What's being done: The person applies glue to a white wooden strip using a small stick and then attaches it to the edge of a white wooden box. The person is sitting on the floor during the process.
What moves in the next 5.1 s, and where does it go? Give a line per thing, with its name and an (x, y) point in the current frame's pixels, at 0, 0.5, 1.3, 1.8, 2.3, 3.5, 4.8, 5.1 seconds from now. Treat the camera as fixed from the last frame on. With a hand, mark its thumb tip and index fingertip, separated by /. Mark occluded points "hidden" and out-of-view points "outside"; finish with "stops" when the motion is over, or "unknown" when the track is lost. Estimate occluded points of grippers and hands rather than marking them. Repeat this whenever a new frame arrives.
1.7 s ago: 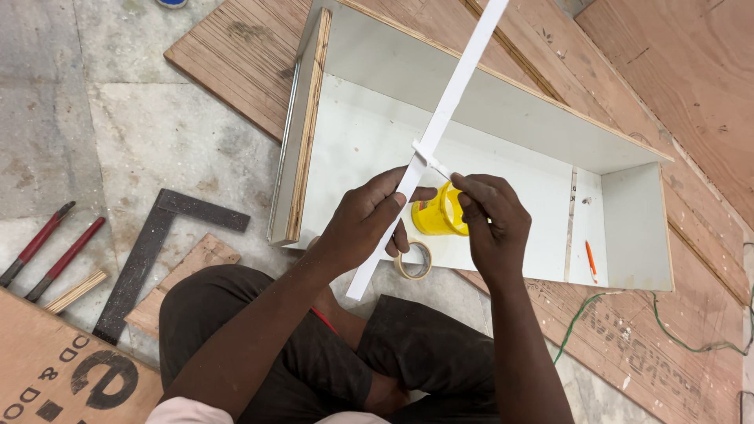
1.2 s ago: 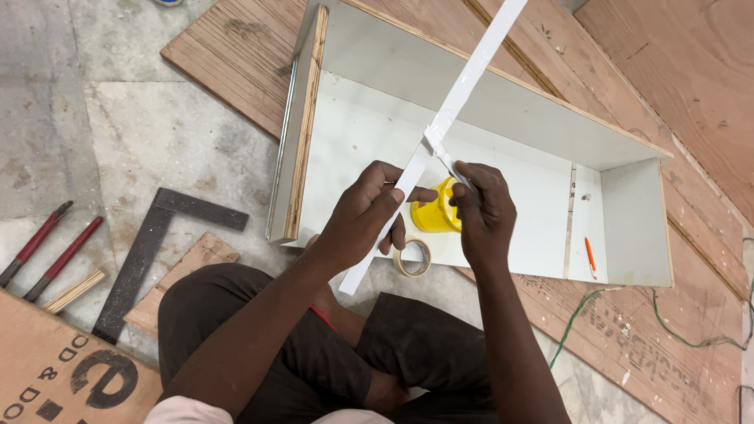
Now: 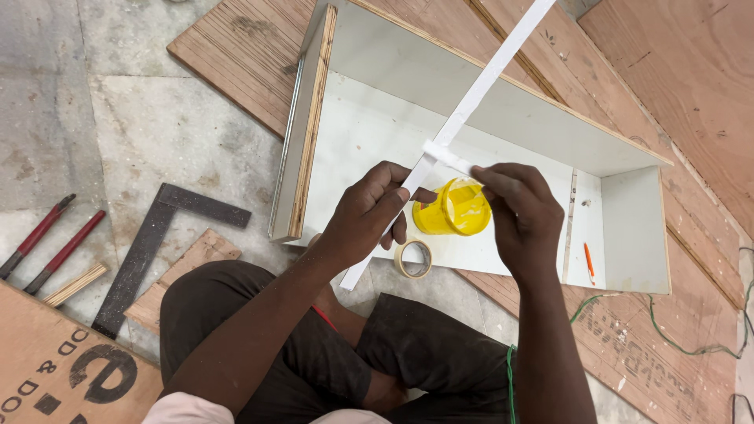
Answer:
long white strip: (456, 121) (454, 119) (468, 119) (471, 121) (474, 123) (459, 118) (432, 111) (442, 125)
small glue spreader stick: (458, 164) (465, 178) (433, 186) (493, 151) (476, 164) (472, 157) (483, 178) (495, 211)
left hand: (402, 190)/(413, 186) (404, 189)/(420, 178) (404, 194)/(420, 181) (403, 195)/(417, 159) (405, 195)/(416, 158) (403, 191)/(422, 166) (394, 179)/(406, 157) (397, 198)/(415, 179)
right hand: (488, 190)/(478, 175) (488, 196)/(477, 186) (460, 204)/(453, 190) (524, 171)/(516, 167) (506, 181)/(495, 169) (485, 178)/(486, 164) (503, 201)/(499, 190) (506, 217)/(506, 211)

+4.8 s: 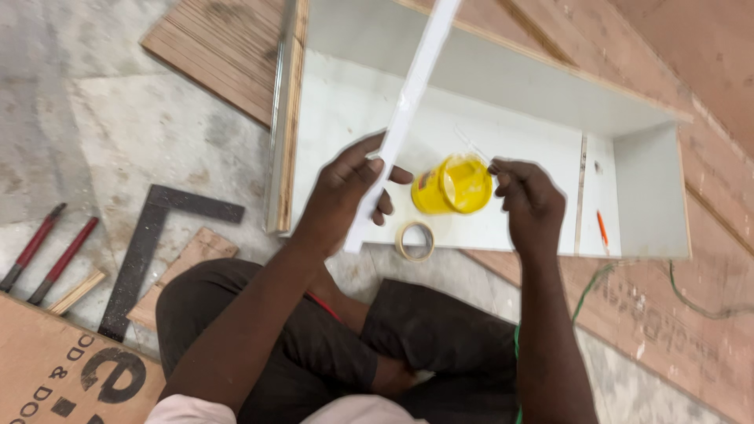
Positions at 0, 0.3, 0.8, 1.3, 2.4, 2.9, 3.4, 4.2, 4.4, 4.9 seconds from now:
long white strip: (413, 87) (427, 101) (424, 89) (432, 86) (445, 82) (458, 80) (458, 85) (460, 84) (459, 84) (468, 80)
small glue spreader stick: (478, 153) (498, 185) (498, 191) (497, 197) (501, 203) (476, 179) (442, 156) (472, 149) (471, 146) (482, 111)
left hand: (380, 164)/(392, 138) (385, 184)/(404, 161) (388, 182)/(399, 169) (383, 181)/(395, 174) (379, 172)/(395, 162) (383, 181)/(405, 168) stops
right hand: (501, 176)/(497, 164) (509, 190)/(509, 184) (479, 196)/(476, 194) (520, 201)/(515, 204) (521, 213)/(515, 217) (491, 207)/(488, 196) (445, 190)/(448, 173) (483, 187)/(483, 168) (492, 183)/(482, 158) (502, 145)/(496, 122)

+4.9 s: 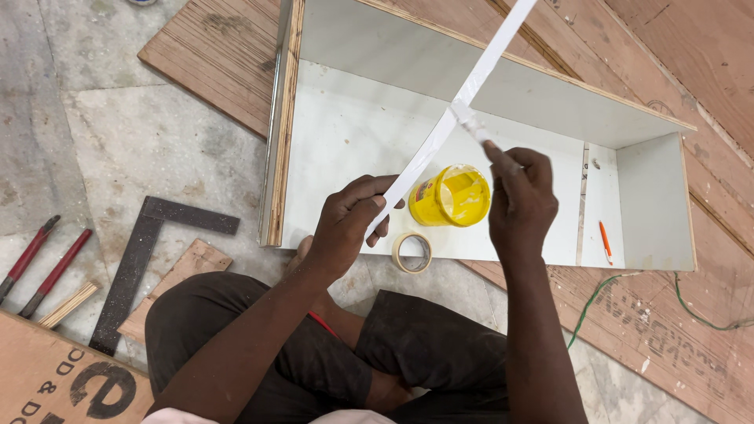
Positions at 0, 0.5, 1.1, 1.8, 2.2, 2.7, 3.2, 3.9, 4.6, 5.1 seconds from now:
long white strip: (463, 100) (469, 99) (463, 99) (464, 98) (459, 97) (440, 94) (449, 92) (474, 87) (459, 79) (465, 76)
small glue spreader stick: (477, 131) (475, 138) (447, 159) (456, 152) (440, 174) (426, 192) (443, 163) (477, 160) (436, 174) (428, 180)
right hand: (497, 165)/(491, 144) (494, 177)/(487, 155) (486, 187)/(472, 167) (474, 191)/(467, 168) (457, 202)/(449, 184) (448, 220)/(441, 202) (468, 198)/(453, 177) (487, 199)/(485, 179) (463, 202)/(451, 185) (464, 208)/(446, 191)

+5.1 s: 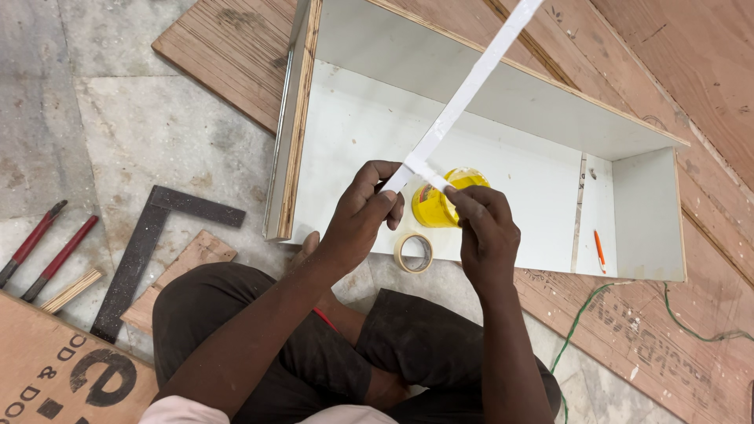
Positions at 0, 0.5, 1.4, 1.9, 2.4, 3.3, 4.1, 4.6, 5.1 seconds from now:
long white strip: (474, 80) (474, 78) (480, 74) (481, 71) (476, 71) (468, 70) (496, 66) (487, 65) (436, 56)
small glue spreader stick: (435, 179) (449, 168) (451, 168) (442, 176) (442, 189) (454, 156) (484, 127) (450, 161) (461, 200)
right hand: (468, 208)/(452, 190) (472, 198)/(458, 180) (479, 202)/(466, 182) (473, 211)/(465, 190) (467, 204)/(457, 192) (476, 192)/(465, 173) (508, 169)/(497, 142) (482, 193)/(471, 172) (427, 215)/(421, 215)

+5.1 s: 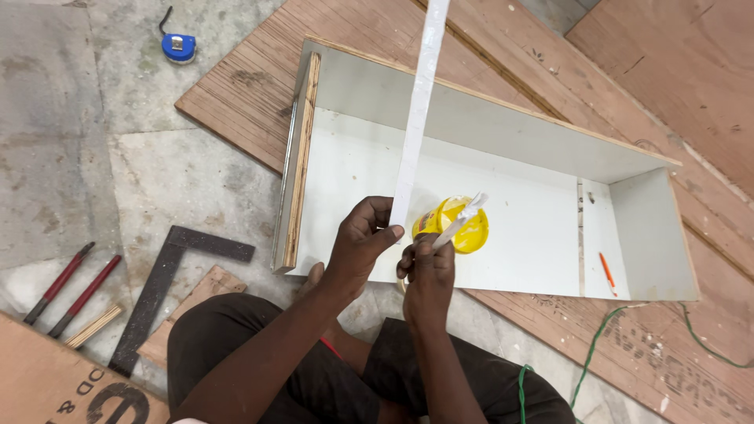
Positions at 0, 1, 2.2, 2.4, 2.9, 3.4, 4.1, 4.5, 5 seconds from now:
long white strip: (421, 100) (345, 122) (369, 125) (369, 128) (363, 117) (373, 121) (359, 124) (355, 122) (349, 121)
small glue spreader stick: (457, 225) (431, 256) (465, 219) (481, 222) (492, 227) (487, 233) (413, 239) (416, 233) (440, 242)
left hand: (401, 229)/(401, 207) (355, 175)/(368, 165) (382, 194)/(389, 187) (383, 193)/(389, 185) (380, 176)/(385, 166) (380, 162)/(390, 154) (356, 147)/(376, 142) (351, 143)/(372, 137) (345, 142)/(364, 135)
right hand: (427, 241)/(421, 242) (406, 277)/(399, 277) (484, 220)/(476, 214) (494, 222)/(490, 221) (506, 229)/(506, 224) (496, 249)/(492, 244) (433, 252)/(430, 241) (439, 249)/(435, 237) (468, 252)/(465, 242)

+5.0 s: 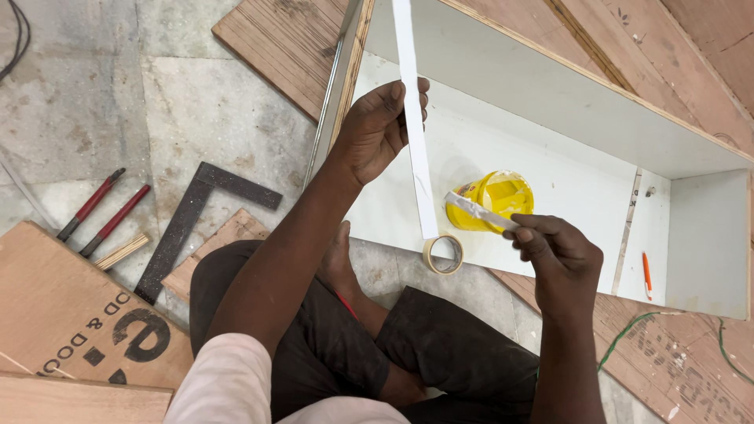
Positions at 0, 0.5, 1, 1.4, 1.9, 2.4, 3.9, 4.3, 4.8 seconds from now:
small glue spreader stick: (488, 216) (492, 198) (449, 208) (443, 187) (443, 188) (461, 190) (428, 247) (448, 219) (429, 240)
right hand: (518, 231)/(516, 219) (519, 217)/(516, 205) (481, 221)/(477, 208) (469, 205)/(464, 194) (462, 205)/(459, 191) (486, 210)/(483, 196) (468, 254)/(457, 242) (473, 237)/(470, 225) (461, 252)/(454, 239)

